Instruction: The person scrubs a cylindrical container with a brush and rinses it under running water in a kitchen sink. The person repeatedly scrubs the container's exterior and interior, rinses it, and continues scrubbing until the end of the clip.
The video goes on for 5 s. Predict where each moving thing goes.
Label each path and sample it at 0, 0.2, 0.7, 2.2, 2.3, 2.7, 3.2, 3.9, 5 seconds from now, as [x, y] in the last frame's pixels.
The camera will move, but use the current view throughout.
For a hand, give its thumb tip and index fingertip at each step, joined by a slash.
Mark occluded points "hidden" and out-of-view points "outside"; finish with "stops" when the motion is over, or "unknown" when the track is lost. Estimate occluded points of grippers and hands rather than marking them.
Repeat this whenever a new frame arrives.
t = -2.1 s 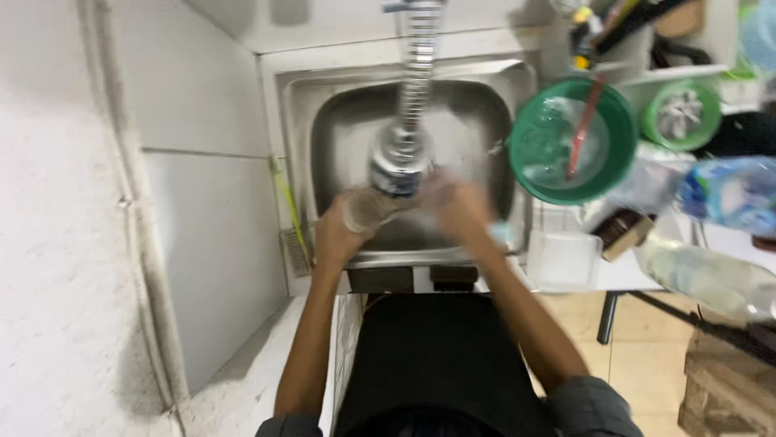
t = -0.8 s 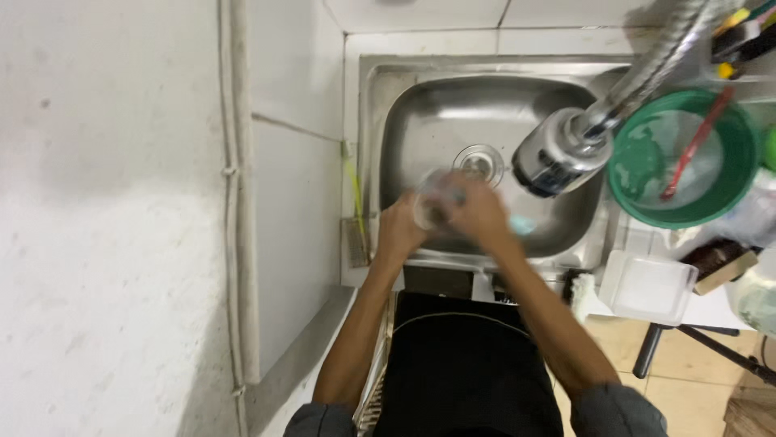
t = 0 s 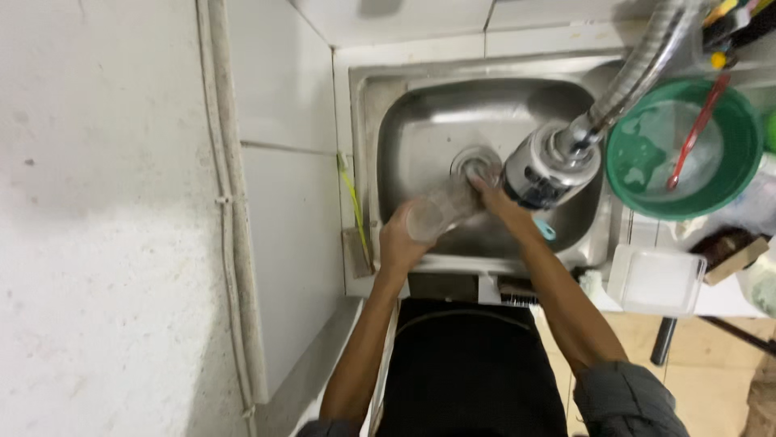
light blue handled scrub brush: [509, 203] [499, 215] [469, 224] [504, 215] [483, 229] [495, 200] [484, 199] [462, 226] [467, 212]
right hand: [471, 167]/[484, 165] [460, 195]/[467, 200] [425, 220]/[434, 204] [477, 191]/[470, 192] [445, 207]/[452, 195] [466, 191]/[478, 183] [452, 211]/[453, 193] [419, 231]/[421, 215] [426, 211]/[432, 197]

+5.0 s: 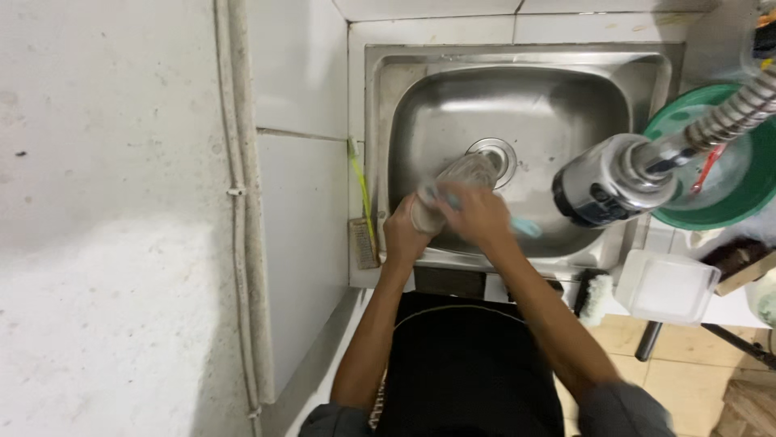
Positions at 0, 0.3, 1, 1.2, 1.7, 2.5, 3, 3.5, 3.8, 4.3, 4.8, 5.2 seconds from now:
beige shoe: [451, 186] [452, 188] [438, 199] [447, 190] [440, 194] [446, 191] [429, 211] [406, 261] [403, 267] [407, 275] [403, 278] [388, 270]
light blue handled scrub brush: [475, 209] [484, 229] [475, 197] [496, 226] [492, 195] [507, 211] [471, 210] [436, 248] [449, 249] [455, 232] [445, 236] [434, 275]
left hand: [441, 222]/[421, 187] [439, 225]/[422, 188] [440, 221]/[421, 185] [438, 224]/[417, 186] [436, 225]/[420, 186] [439, 221]/[418, 185] [439, 256]/[432, 240] [424, 283]/[397, 202] [414, 293]/[388, 219] [413, 301]/[385, 229] [415, 315]/[380, 236] [417, 308]/[378, 234]
right hand: [433, 205]/[440, 191] [443, 221]/[452, 205] [439, 182]/[451, 172] [453, 201]/[463, 191] [456, 178]/[466, 165] [469, 178]/[485, 173] [430, 181]/[481, 164] [412, 289]/[402, 214] [417, 256]/[413, 229] [423, 248]/[427, 230] [411, 256]/[421, 247] [400, 285]/[413, 271]

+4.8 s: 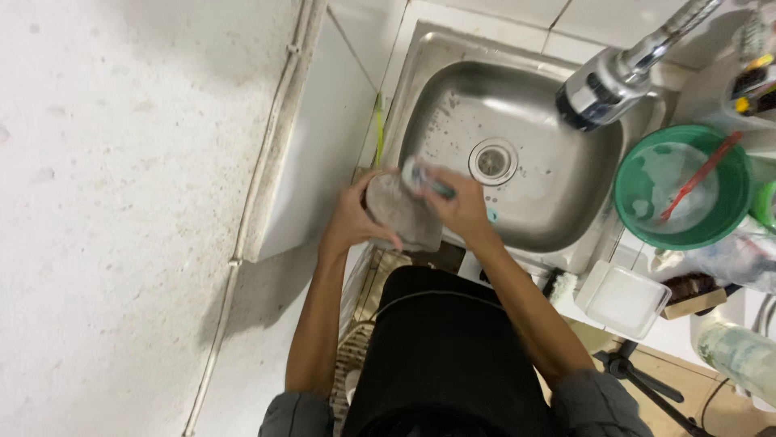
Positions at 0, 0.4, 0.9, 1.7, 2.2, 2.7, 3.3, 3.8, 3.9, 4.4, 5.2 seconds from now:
beige shoe: [401, 211] [389, 201] [390, 207] [399, 218] [390, 209] [383, 207] [388, 219] [388, 221] [397, 216] [387, 226] [404, 236]
light blue handled scrub brush: [446, 192] [429, 219] [428, 197] [432, 193] [430, 226] [418, 223] [438, 213] [435, 227] [461, 221] [429, 233] [465, 234]
left hand: [403, 247]/[391, 169] [406, 241]/[389, 167] [402, 245]/[395, 171] [403, 252]/[394, 181] [404, 249]/[396, 176] [406, 247]/[390, 178] [412, 257]/[393, 185] [417, 257]/[390, 189] [410, 258]/[381, 188] [415, 258]/[379, 197] [431, 269]/[386, 209]
right hand: [411, 201]/[421, 200] [396, 220]/[410, 212] [389, 205]/[389, 189] [388, 199]/[385, 180] [391, 234]/[388, 217] [387, 219]/[391, 200] [389, 217]/[397, 194] [387, 224]/[392, 203] [410, 209]/[418, 188] [394, 211]/[403, 200] [408, 222]/[413, 215]

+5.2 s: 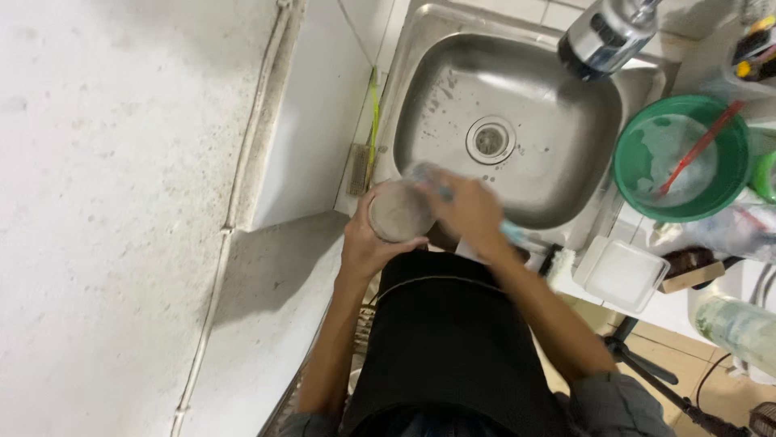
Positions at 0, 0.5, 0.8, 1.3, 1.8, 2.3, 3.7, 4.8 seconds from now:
beige shoe: [401, 210] [405, 200] [387, 203] [383, 211] [388, 198] [378, 209] [368, 204] [377, 200]
light blue handled scrub brush: [463, 204] [424, 235] [427, 229] [454, 198] [414, 228] [430, 200] [427, 233] [446, 172]
left hand: [430, 243]/[383, 183] [421, 238]/[373, 186] [417, 237]/[360, 192] [412, 242]/[351, 194] [415, 238]/[362, 191] [409, 239]/[354, 193] [393, 242]/[329, 192] [401, 237]/[352, 182]
right hand: [405, 193]/[410, 186] [387, 234]/[394, 220] [390, 219]/[401, 205] [408, 184]/[414, 173] [374, 215]/[386, 203] [387, 193]/[394, 181] [395, 229]/[403, 216] [400, 166]/[409, 156]

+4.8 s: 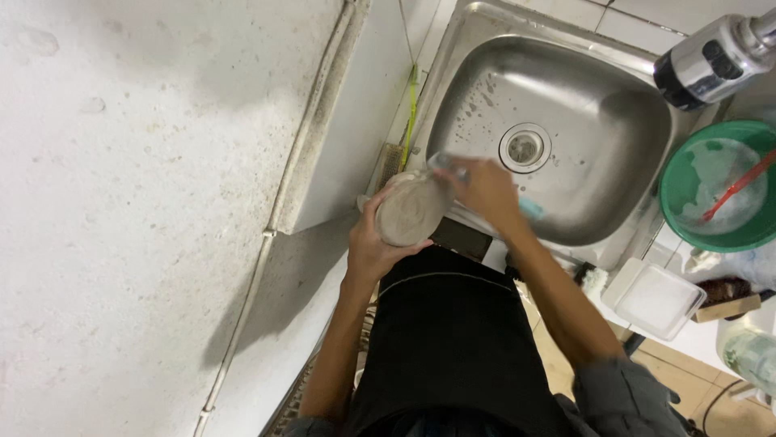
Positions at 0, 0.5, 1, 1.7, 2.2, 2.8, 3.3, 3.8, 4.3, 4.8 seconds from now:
beige shoe: [411, 209] [416, 207] [406, 209] [401, 209] [400, 204] [403, 202] [402, 199] [407, 198] [511, 170] [600, 176]
light blue handled scrub brush: [483, 185] [493, 188] [455, 198] [452, 188] [470, 206] [454, 233] [482, 226] [487, 203] [547, 224] [553, 177]
left hand: [433, 249]/[387, 187] [434, 249]/[395, 185] [430, 244]/[388, 184] [426, 245]/[379, 181] [421, 245]/[368, 186] [422, 239]/[365, 189] [425, 238]/[366, 192] [428, 235]/[370, 184] [519, 225]/[502, 161] [584, 228]/[626, 149]
right hand: [437, 175]/[444, 164] [443, 173]/[448, 163] [393, 218]/[396, 194] [408, 201]/[415, 186] [433, 209]/[444, 203] [424, 225]/[436, 214] [446, 205]/[457, 193] [464, 186]/[462, 184] [532, 166]/[512, 170] [553, 210]/[607, 169]

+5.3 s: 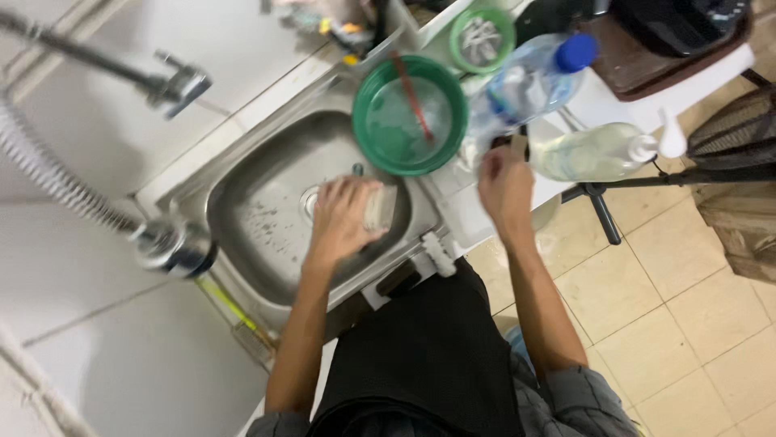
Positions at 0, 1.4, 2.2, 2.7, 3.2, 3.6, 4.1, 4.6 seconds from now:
beige shoe: [373, 209] [323, 246] [276, 276] [279, 267] [272, 272] [274, 270] stops
small black brush: [503, 144] [393, 143] [263, 284] [264, 297] [266, 258] [276, 273] [281, 259] [302, 274]
left hand: [383, 231]/[378, 184] [334, 270]/[298, 237] [279, 282]/[263, 264] [286, 282]/[262, 258] [289, 285]/[258, 257] [288, 284]/[254, 258] [293, 285]/[259, 260] [287, 288]/[254, 267]
right hand: [486, 162]/[482, 158] [414, 145]/[408, 148] [262, 282]/[260, 283] [264, 285]/[258, 290] [263, 263]/[269, 261] [272, 271]/[274, 271] [280, 265]/[277, 257] [295, 275]/[295, 271]

